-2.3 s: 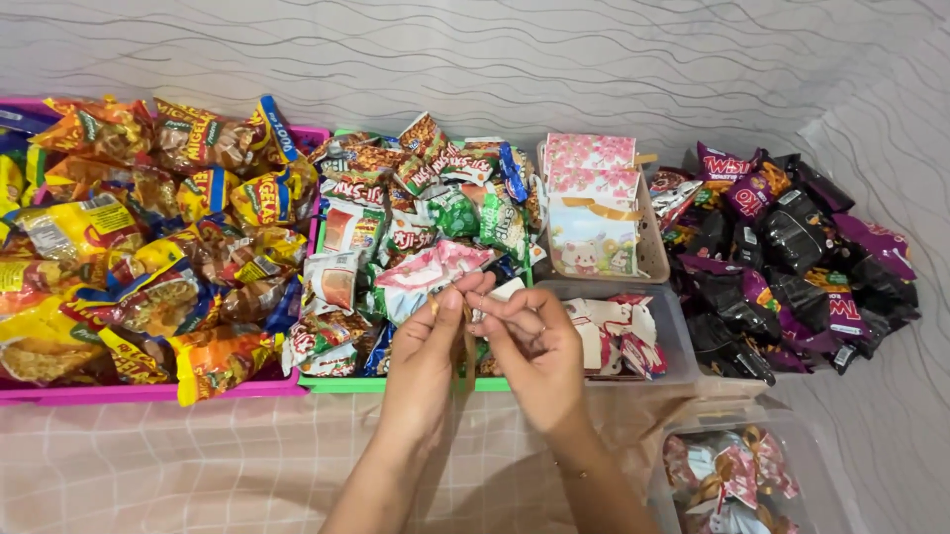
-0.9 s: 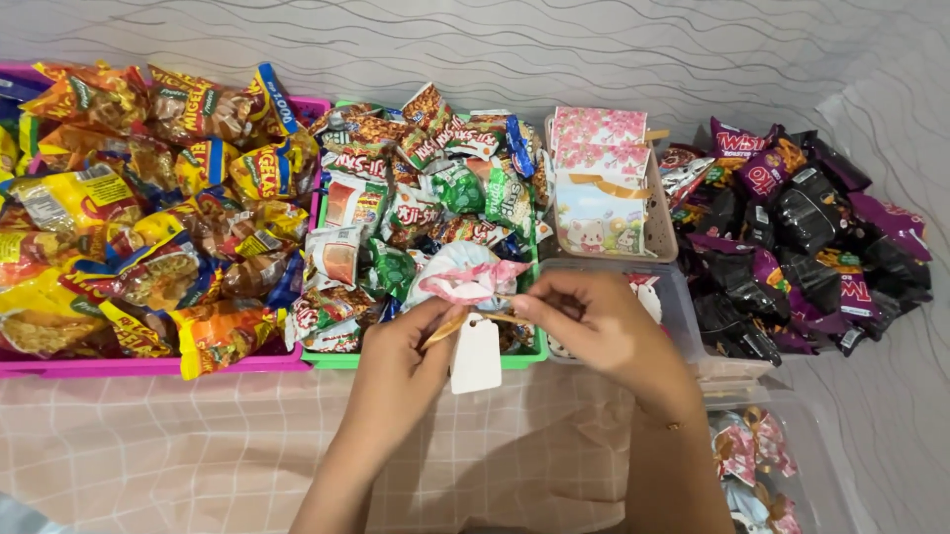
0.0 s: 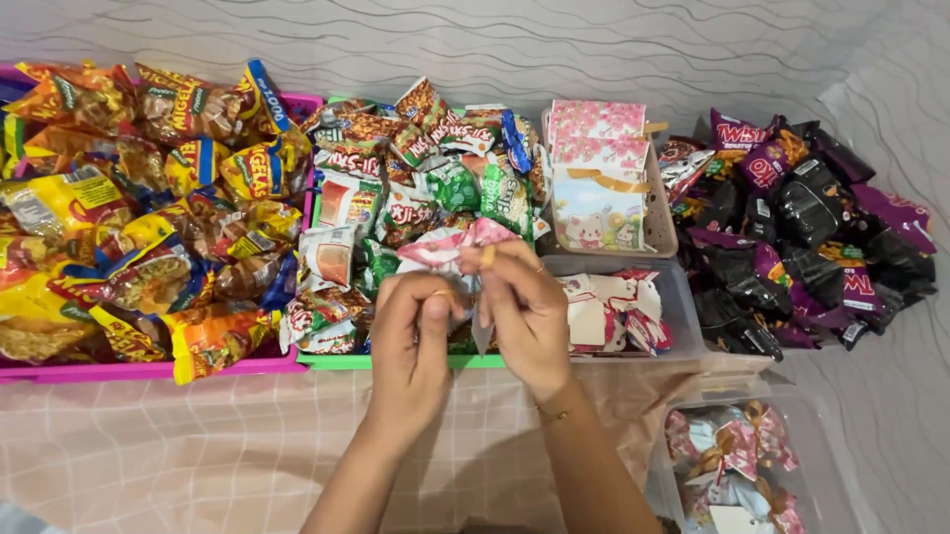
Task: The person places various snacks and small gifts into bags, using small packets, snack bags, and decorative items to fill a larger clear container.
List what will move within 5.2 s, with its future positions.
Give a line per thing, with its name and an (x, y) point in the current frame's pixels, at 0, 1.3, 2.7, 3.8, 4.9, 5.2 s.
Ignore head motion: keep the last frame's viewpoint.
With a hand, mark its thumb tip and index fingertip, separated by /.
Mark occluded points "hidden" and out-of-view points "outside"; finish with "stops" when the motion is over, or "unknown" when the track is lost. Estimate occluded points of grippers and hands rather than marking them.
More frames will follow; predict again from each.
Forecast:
pink floral gift bag with gold ribbon: (453, 260) (462, 260) (450, 274) (454, 277) (438, 270) (438, 280)
left hand: (434, 295)/(461, 314) (463, 306)/(474, 293) (455, 284)/(449, 274) (457, 293)/(450, 282) (422, 304)/(387, 276) (396, 288)/(394, 293)
right hand: (490, 268)/(468, 252) (464, 270)/(473, 259) (462, 292)/(480, 281) (477, 287)/(479, 286) (495, 262)/(493, 245) (497, 260)/(493, 246)

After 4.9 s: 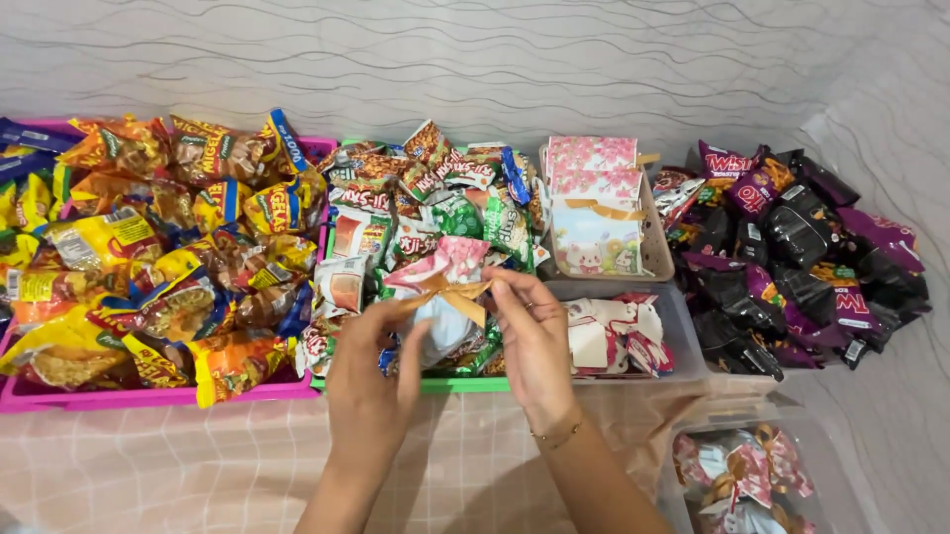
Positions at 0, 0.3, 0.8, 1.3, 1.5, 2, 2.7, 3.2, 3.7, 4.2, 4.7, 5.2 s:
pink floral gift bag with gold ribbon: (442, 297) (443, 306) (433, 301) (518, 411) (699, 502) outside outside hidden hidden hidden hidden hidden
pink floral gift bag with gold ribbon: (597, 223) (597, 223) (597, 223) (597, 223) (597, 223) (597, 223) (597, 223) (597, 223) (594, 221) (604, 200) (562, 313) (633, 348)
left hand: (428, 329)/(396, 303) (404, 314)/(402, 319) (444, 354)/(368, 275) (466, 459)/(442, 376) outside/(615, 448) (497, 460)/(484, 406) (461, 467)/(453, 429) (477, 446)/(479, 431) (508, 427)/(518, 420) (599, 385)/(614, 369) (628, 351)/(616, 382) (622, 401)/(603, 416)
right hand: (497, 289)/(494, 273) (499, 287)/(495, 274) (466, 327)/(471, 250) (529, 479)/(575, 364) outside/(687, 458) (738, 529)/outside outside (628, 197)/(614, 189) (607, 175)/(608, 185) (650, 153)/(659, 161) (618, 384)/(635, 384) (711, 391)/(721, 387)

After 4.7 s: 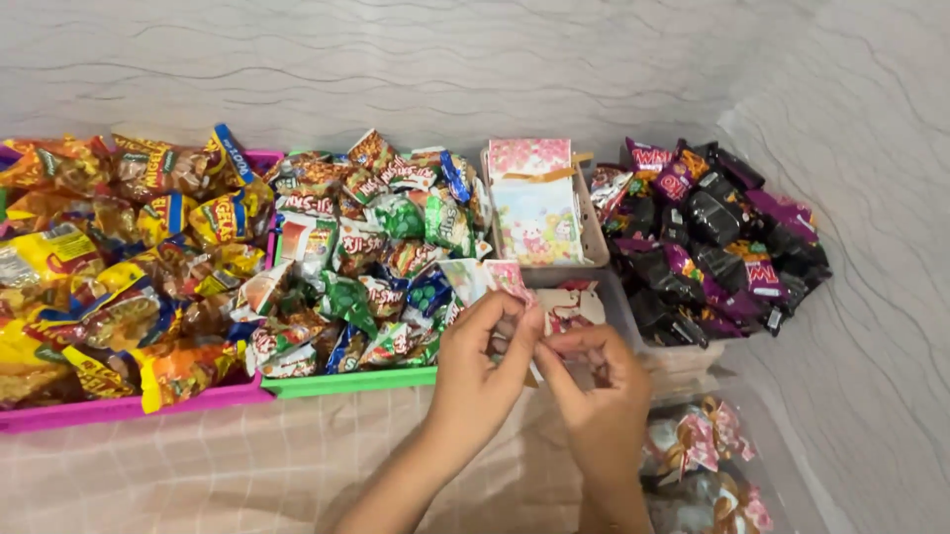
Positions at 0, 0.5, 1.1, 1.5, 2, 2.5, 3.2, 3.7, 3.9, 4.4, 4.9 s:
pink floral gift bag with gold ribbon: (487, 289) (557, 318) (577, 272) (626, 270) (639, 181) (640, 188) (552, 270) (444, 337) (432, 334) (355, 285) (317, 299)
purple and black Twistko snack packet: (678, 175) (678, 175) (678, 175) (678, 175) (719, 126) (801, 27) (661, 208) (503, 310) (472, 321) (427, 288) (399, 312)
left hand: (537, 313)/(531, 343) (537, 360)/(520, 375) (583, 359)/(623, 327) (599, 218)/(616, 213) (630, 154)/(655, 144) (631, 153)/(662, 122) (568, 229)/(600, 179) (427, 314)/(487, 265) (421, 312)/(479, 263) (355, 315)/(315, 304) (353, 346)/(348, 365)
right hand: (539, 348)/(553, 347) (628, 352)/(634, 346) (584, 366)/(591, 380) (741, 145)/(747, 138) (659, 168)/(657, 164) (836, 37)/outside (697, 225)/(709, 178) (593, 297)/(533, 314) (517, 311)/(478, 295) (436, 298)/(458, 243) (411, 325)/(439, 273)

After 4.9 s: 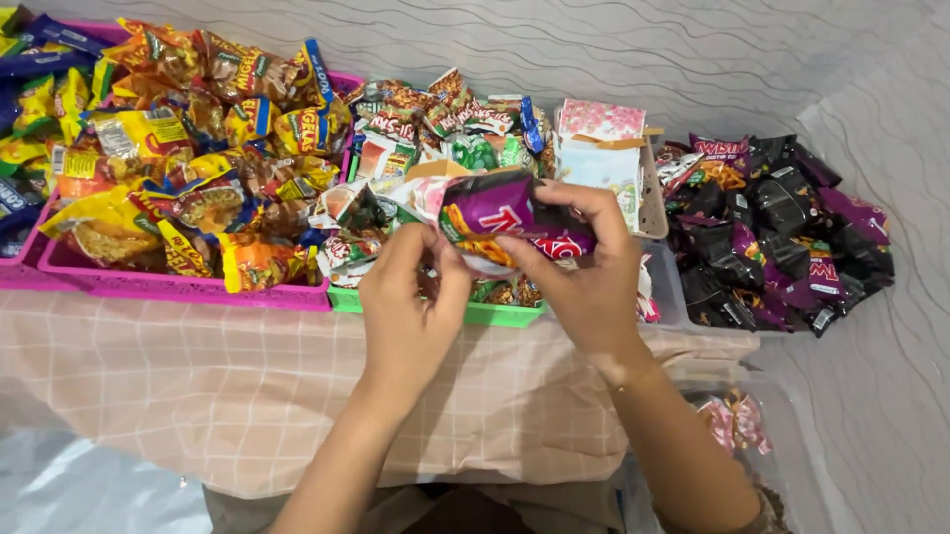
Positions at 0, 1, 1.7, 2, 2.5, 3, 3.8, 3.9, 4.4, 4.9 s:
pink floral gift bag with gold ribbon: (423, 200) (388, 264) (412, 262) (405, 257) (454, 273) (471, 208) (422, 144) (420, 157) (429, 205) (345, 184)
purple and black Twistko snack packet: (508, 220) (486, 275) hidden hidden hidden hidden hidden hidden hidden hidden
small blue snack packet: (530, 125) (530, 125) (530, 125) (530, 125) (530, 125) (530, 125) (527, 112) (534, 96) (473, 119) hidden
left hand: (449, 251)/(442, 269) (457, 262)/(462, 273) (464, 268)/(475, 277) (484, 252)/(495, 260) (408, 223)/(407, 230) (450, 151)/(425, 164) (396, 93)/(400, 27) (400, 113)/(408, 50) (414, 147)/(431, 78) (446, 202)/(501, 145)
right hand: (506, 241)/(544, 193) (482, 300)/(473, 255) (488, 321)/(476, 285) (511, 288)/(500, 274) (508, 275)/(466, 263) (516, 172)/(456, 142) (527, 131)/(522, 104) (535, 106)/(522, 90) (479, 139)/(474, 99) (483, 216)/(476, 203)

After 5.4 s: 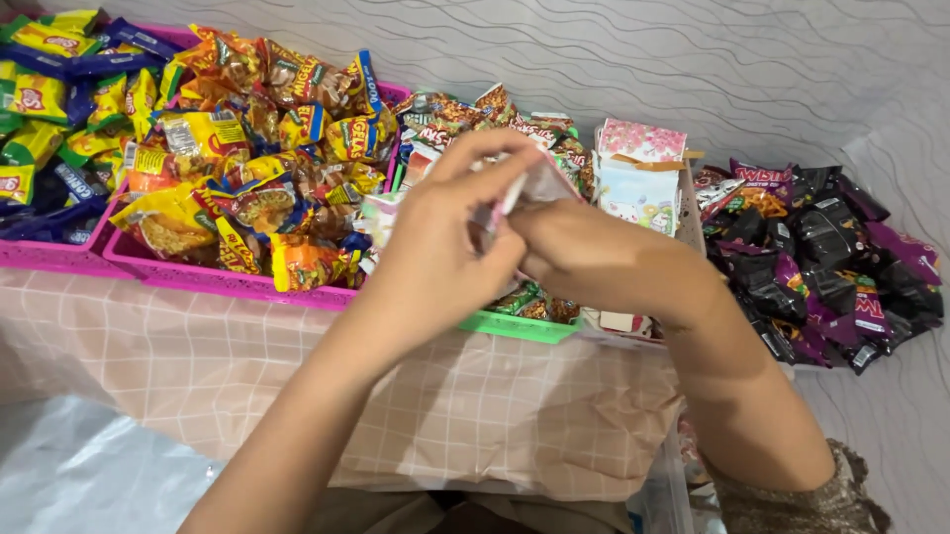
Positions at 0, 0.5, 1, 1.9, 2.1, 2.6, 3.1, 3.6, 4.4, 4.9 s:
pink floral gift bag with gold ribbon: (497, 208) (484, 221) (226, 231) (228, 211) (246, 210) (86, 250) (204, 280) outside outside outside
yellow Migelas noodle packet: (361, 136) (361, 136) (361, 136) (359, 6) (264, 49) (289, 176) (137, 271) outside outside outside
dark blue Oreo packet: (76, 185) (76, 185) (76, 185) (76, 185) (76, 185) (76, 185) (76, 185) (76, 185) outside outside
left hand: (510, 236)/(553, 155) (480, 257)/(535, 184) (139, 218)/(161, 110) (179, 187)/(182, 108) (192, 175)/(193, 94) (240, 206)/(247, 96) (191, 308)/(192, 212) outside outside outside
right hand: (530, 256)/(529, 269) (501, 281)/(513, 294) (378, 86)/(392, 121) (344, 39)/outside (261, 107)/outside (284, 202)/(271, 178) (262, 307)/(281, 321) outside/(24, 225) (28, 173)/(2, 167) outside

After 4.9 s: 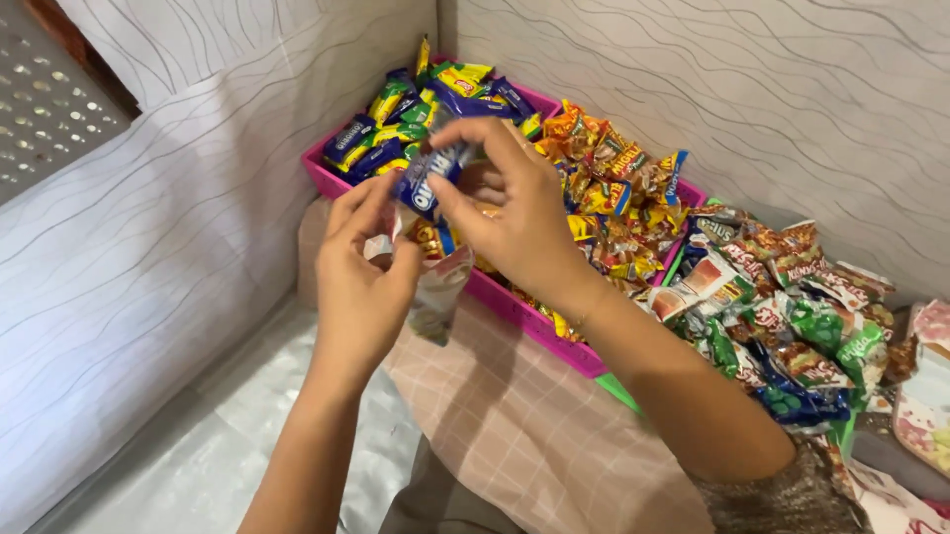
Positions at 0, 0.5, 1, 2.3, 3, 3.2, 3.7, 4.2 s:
pink floral gift bag with gold ribbon: (433, 279) (624, 317) (902, 410) (860, 449) (853, 417) (848, 400) (854, 425) (911, 418)
dark blue Oreo packet: (430, 178) (628, 327) (864, 398) hidden hidden hidden hidden hidden
left hand: (402, 238)/(397, 173) (601, 325)/(628, 251) (872, 419)/(918, 356) (886, 431)/(879, 436) (857, 509)/(771, 364) (821, 459)/(812, 360) (892, 485)/(890, 381) (942, 422)/(917, 421)
right hand: (432, 184)/(434, 147) (641, 368)/(607, 318) (846, 465)/(853, 428) (820, 460)/(866, 454) (846, 385)/(857, 403) (924, 414)/(925, 411) (935, 395)/outside (912, 452)/(918, 459)

